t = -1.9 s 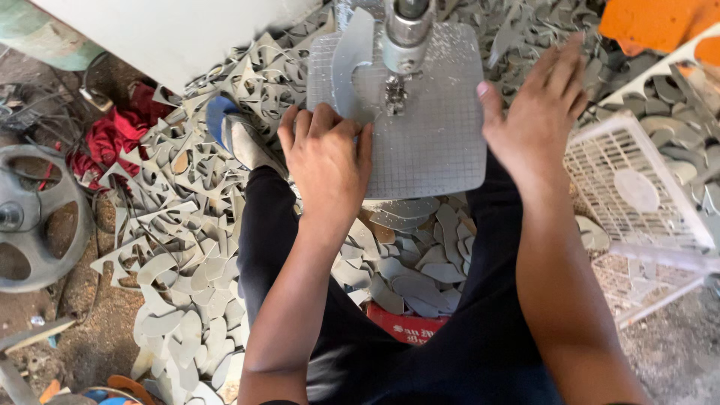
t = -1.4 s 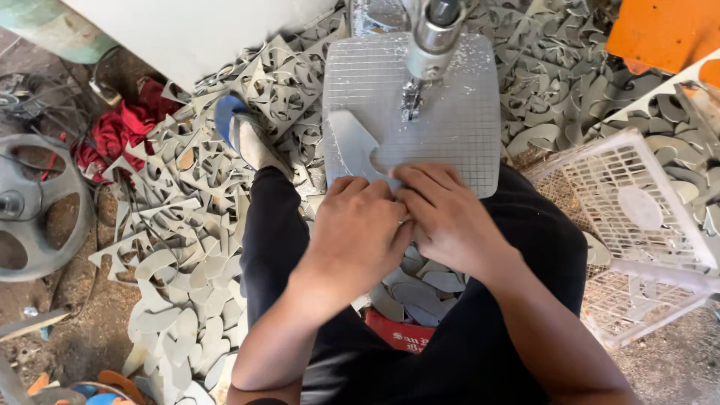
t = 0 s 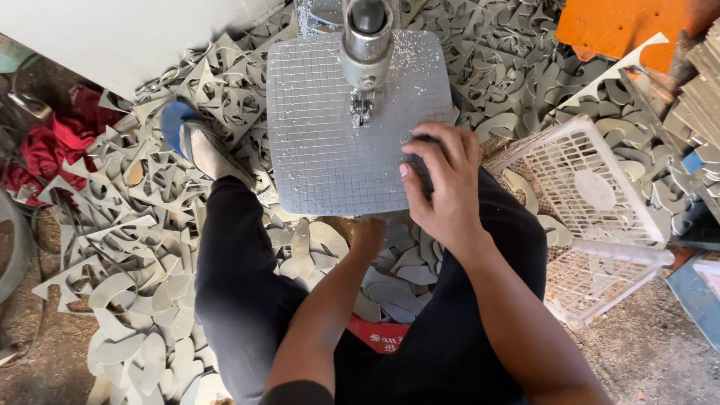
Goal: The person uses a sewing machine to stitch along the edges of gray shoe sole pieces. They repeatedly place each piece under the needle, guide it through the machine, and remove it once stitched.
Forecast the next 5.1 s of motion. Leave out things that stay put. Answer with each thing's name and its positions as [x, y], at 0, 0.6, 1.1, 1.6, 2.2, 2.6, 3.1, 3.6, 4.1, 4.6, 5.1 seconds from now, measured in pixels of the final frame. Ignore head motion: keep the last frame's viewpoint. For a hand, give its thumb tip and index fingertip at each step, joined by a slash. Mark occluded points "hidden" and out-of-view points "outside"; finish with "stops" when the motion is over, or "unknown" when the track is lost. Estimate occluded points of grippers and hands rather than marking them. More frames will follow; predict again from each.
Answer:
gray curved sole piece: hidden [393, 196] [377, 158] [370, 141] [372, 140] [372, 138] [372, 137] [369, 134] [367, 130] stops
left hand: [385, 232]/[386, 225] [352, 204]/[380, 174] [349, 180]/[342, 155] [346, 163]/[338, 144] [351, 165]/[339, 149] [355, 164]/[340, 147] [354, 161]/[340, 146] [348, 155]/[337, 137] [344, 148]/[331, 123] [338, 144]/[316, 115] [375, 151]/[322, 109]
right hand: [407, 168]/[410, 152] [439, 182]/[426, 169] [405, 167]/[412, 144] [400, 154]/[407, 133] [404, 147]/[404, 126] [405, 143]/[402, 123] [404, 143]/[401, 122] [397, 145]/[404, 124] [391, 149]/[404, 132] [380, 148]/[402, 136] [395, 158]/[393, 137]

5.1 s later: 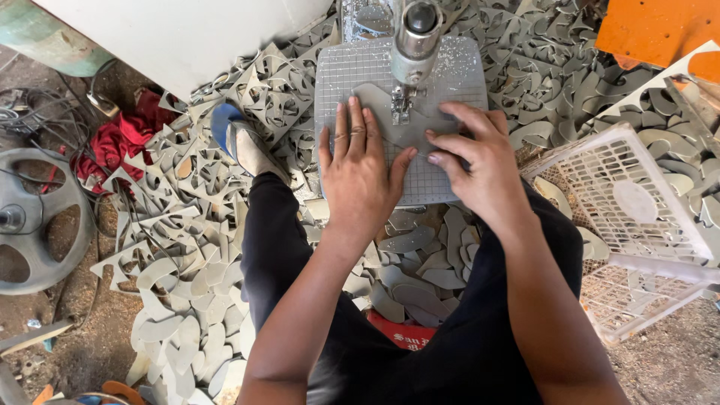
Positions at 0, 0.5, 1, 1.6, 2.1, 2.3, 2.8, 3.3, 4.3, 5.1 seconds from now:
gray curved sole piece: [402, 127] [401, 131] [401, 129] [401, 123] [403, 119] [402, 119] [403, 113] [403, 105] [402, 97] [404, 92]
left hand: [411, 149]/[363, 110] [415, 149]/[365, 96] [402, 147]/[372, 83] [399, 146]/[379, 92] [394, 135]/[371, 88] [392, 133]/[369, 87] [389, 125]/[369, 85] [393, 153]/[385, 121] [399, 151]/[375, 112] [395, 143]/[375, 108]
right hand: [429, 158]/[428, 138] [422, 162]/[443, 128] [408, 164]/[441, 141] [421, 174]/[441, 144] [412, 174]/[440, 153] [408, 173]/[439, 152] [394, 170]/[433, 110] [395, 175]/[425, 122] [427, 145]/[426, 111] [427, 145]/[429, 108]

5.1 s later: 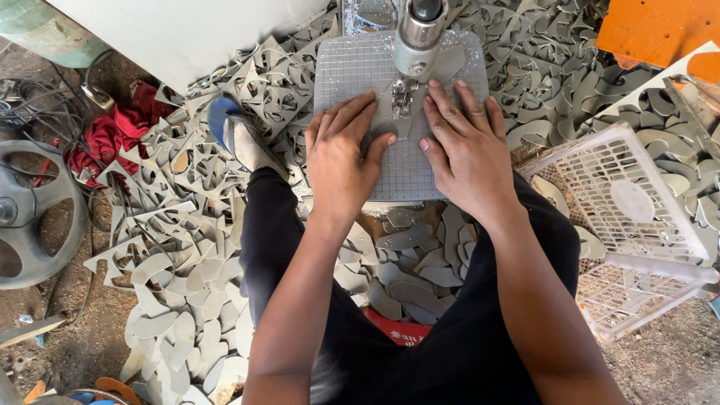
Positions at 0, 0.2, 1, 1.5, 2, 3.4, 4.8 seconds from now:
gray curved sole piece: [404, 87] [404, 85] [405, 81] [407, 78] [408, 73] [404, 56] hidden
left hand: [394, 138]/[375, 103] [393, 137]/[375, 103] [392, 128]/[373, 97] [391, 124]/[373, 91] [392, 118]/[371, 83] [379, 91]/[374, 69] [433, 283]/[422, 273]
right hand: [427, 141]/[429, 104] [426, 141]/[429, 104] [424, 140]/[430, 101] [425, 140]/[433, 101] [424, 139]/[433, 98] [425, 124]/[426, 93] [529, 190]/[558, 159]

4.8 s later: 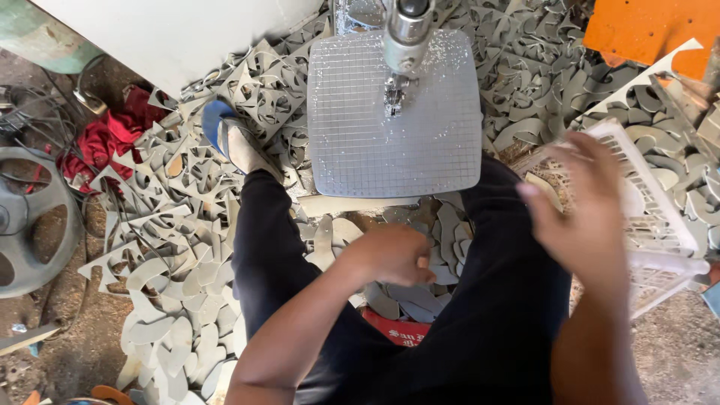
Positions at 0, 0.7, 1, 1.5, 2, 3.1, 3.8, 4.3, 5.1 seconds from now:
gray curved sole piece: hidden hidden hidden [409, 168] [407, 141] [404, 127] [401, 125] [396, 124] [395, 122]
left hand: [429, 281]/[418, 271] [402, 239]/[400, 216] [413, 278]/[412, 258] [385, 195]/[388, 145] [390, 172]/[382, 146] [383, 150]/[375, 131] [380, 146]/[372, 128] [374, 139]/[361, 117] [400, 143]/[351, 108]
right hand: [521, 185]/[548, 154] [437, 165]/[442, 135] [454, 159]/[455, 141] [451, 159]/[451, 143] [428, 138]/[440, 111] [423, 144]/[442, 102] [423, 142]/[442, 102] [415, 145]/[448, 121] [410, 145]/[445, 132]

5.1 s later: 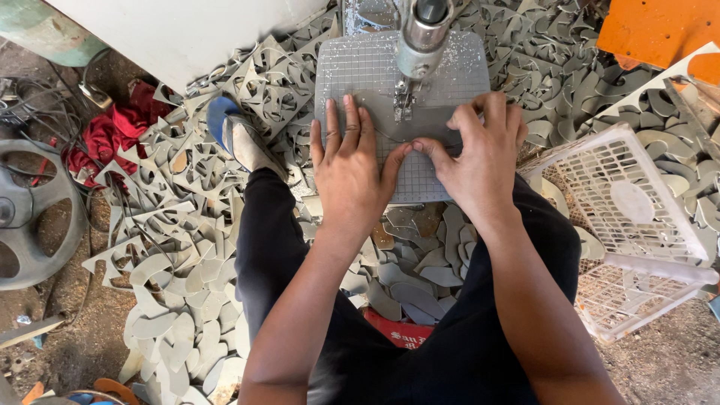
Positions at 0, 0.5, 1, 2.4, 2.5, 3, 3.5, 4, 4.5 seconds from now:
gray curved sole piece: [403, 124] [403, 125] [403, 122] [403, 116] [402, 117] [403, 112] [400, 107] [401, 102] [401, 97]
left hand: [408, 146]/[358, 109] [421, 143]/[359, 96] [415, 146]/[366, 81] [398, 130]/[386, 85] [396, 127]/[387, 84] [404, 151]/[382, 104] [408, 160]/[384, 100] [410, 158]/[383, 99] [403, 152]/[381, 103]
right hand: [418, 147]/[454, 136] [436, 155]/[456, 129] [423, 164]/[452, 135] [408, 171]/[439, 147] [405, 172]/[435, 148] [398, 169]/[436, 117] [396, 175]/[426, 96] [403, 179]/[427, 96] [402, 170]/[429, 97]

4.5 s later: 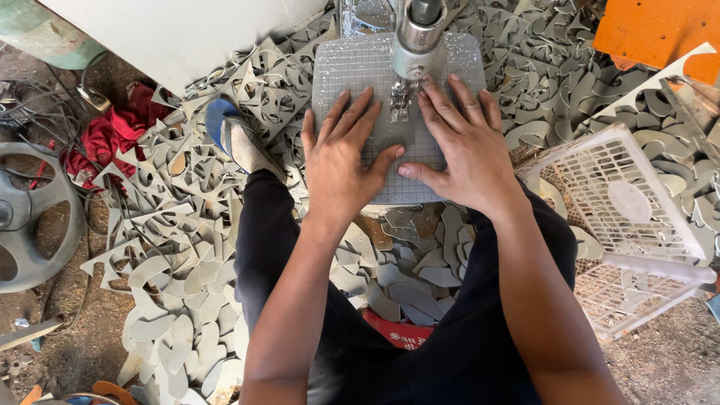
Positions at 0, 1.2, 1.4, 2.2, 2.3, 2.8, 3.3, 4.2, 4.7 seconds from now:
gray curved sole piece: [398, 98] [400, 88] [400, 86] [402, 77] [403, 75] [404, 71] [404, 68] [400, 55] [356, 118]
left hand: [401, 153]/[378, 104] [395, 139]/[371, 103] [394, 137]/[371, 102] [392, 132]/[369, 98] [392, 130]/[369, 98] [391, 126]/[369, 97] [391, 122]/[376, 81] [373, 84]/[371, 67] [379, 182]/[368, 163]
right hand: [399, 171]/[426, 98] [399, 164]/[425, 103] [399, 162]/[425, 100] [396, 157]/[426, 98] [396, 157]/[427, 98] [397, 154]/[428, 95] [397, 153]/[430, 95] [424, 137]/[435, 96] [456, 142]/[475, 105]

